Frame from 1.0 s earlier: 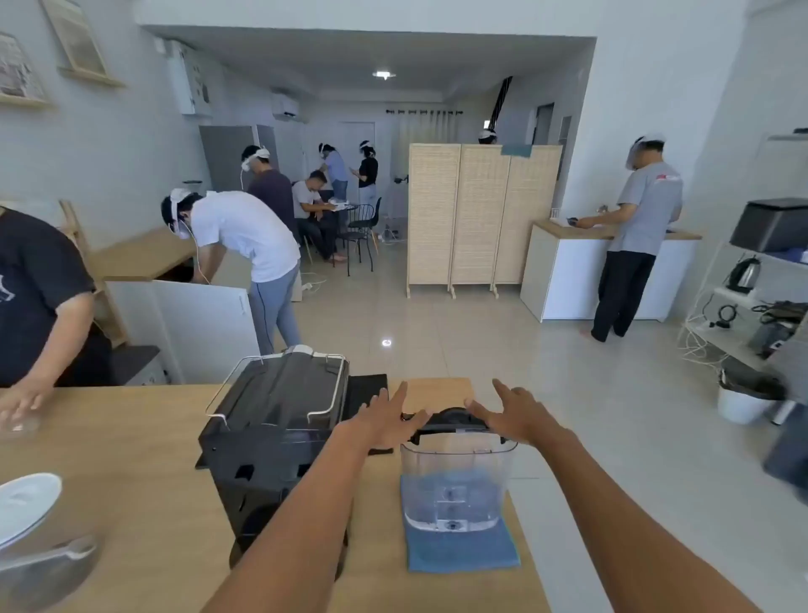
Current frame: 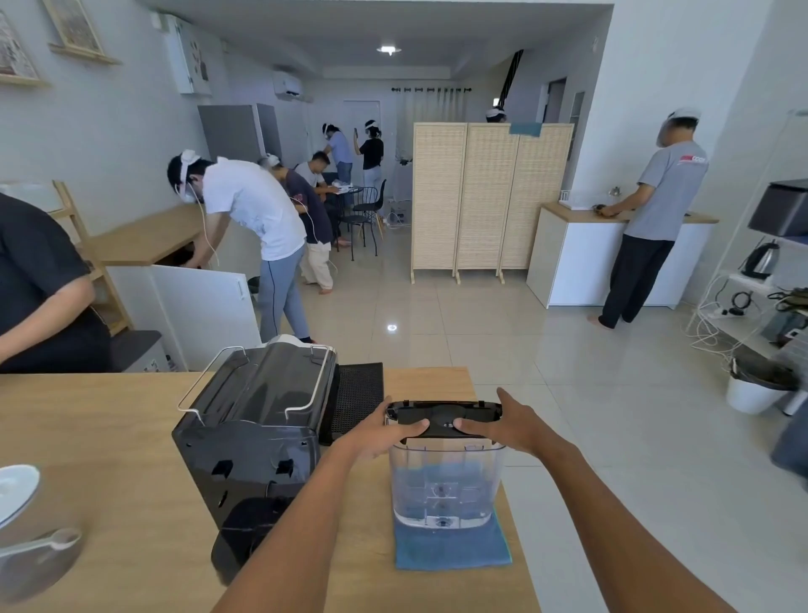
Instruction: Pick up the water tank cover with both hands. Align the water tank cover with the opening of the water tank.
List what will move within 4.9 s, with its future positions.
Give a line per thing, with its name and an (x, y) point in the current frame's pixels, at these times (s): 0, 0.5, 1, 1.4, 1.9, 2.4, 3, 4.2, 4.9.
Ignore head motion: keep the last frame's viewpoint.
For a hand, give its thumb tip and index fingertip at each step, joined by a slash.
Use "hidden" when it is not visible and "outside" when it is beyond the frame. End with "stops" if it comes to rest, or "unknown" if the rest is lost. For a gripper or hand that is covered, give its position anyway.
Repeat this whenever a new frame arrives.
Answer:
left hand: (438, 424)/(393, 398) (424, 420)/(395, 386) (416, 421)/(397, 385) (418, 426)/(399, 388) (420, 423)/(396, 384) (428, 424)/(398, 380) (416, 380)/(403, 373) (441, 467)/(423, 399) (422, 476)/(419, 398)
right hand: (456, 422)/(491, 397) (460, 430)/(490, 396) (462, 435)/(494, 384) (468, 434)/(512, 379) (486, 386)/(505, 365) (480, 377)/(494, 365) (483, 381)/(496, 364) (469, 453)/(483, 400) (473, 470)/(480, 398)

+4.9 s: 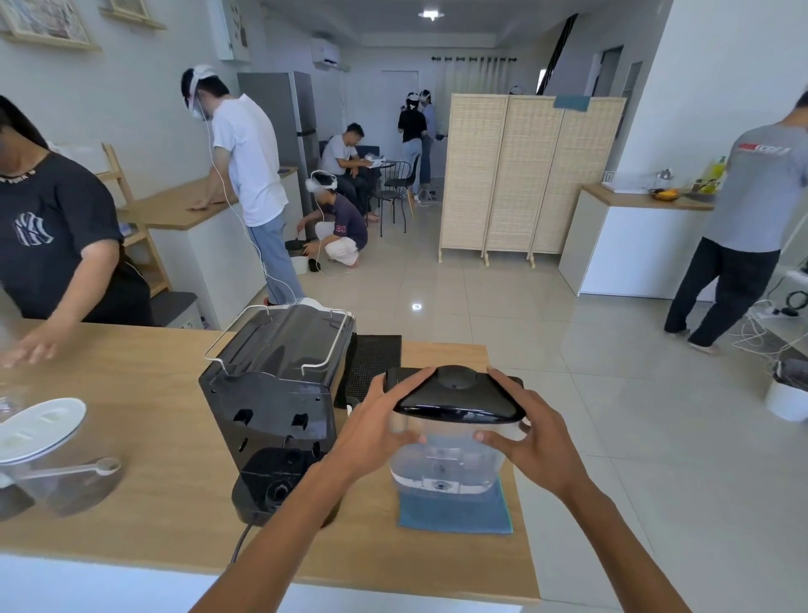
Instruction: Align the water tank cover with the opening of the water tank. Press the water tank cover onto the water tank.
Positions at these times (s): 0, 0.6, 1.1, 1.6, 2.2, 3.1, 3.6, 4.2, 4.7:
black water tank cover: (457, 396) (342, 417) (253, 416) (231, 404) (241, 408) (244, 407) stops
clear plastic water tank: (448, 454) (335, 483) (239, 480) (215, 462) (225, 465) (230, 465) (229, 458) (227, 463) (229, 466)
left hand: (428, 439)/(431, 364) (313, 468)/(313, 381) (226, 461)/(226, 380) (208, 442)/(209, 366) (217, 447)/(217, 376) (222, 449)/(218, 379) (221, 435)/(219, 368) (209, 433)/(219, 373) (217, 434)/(212, 374)
right hand: (477, 436)/(491, 370) (366, 463)/(373, 385) (268, 460)/(280, 385) (245, 442)/(253, 373) (246, 448)/(272, 381) (253, 446)/(289, 381) (251, 435)/(289, 375) (258, 436)/(299, 381) (259, 437)/(298, 381)

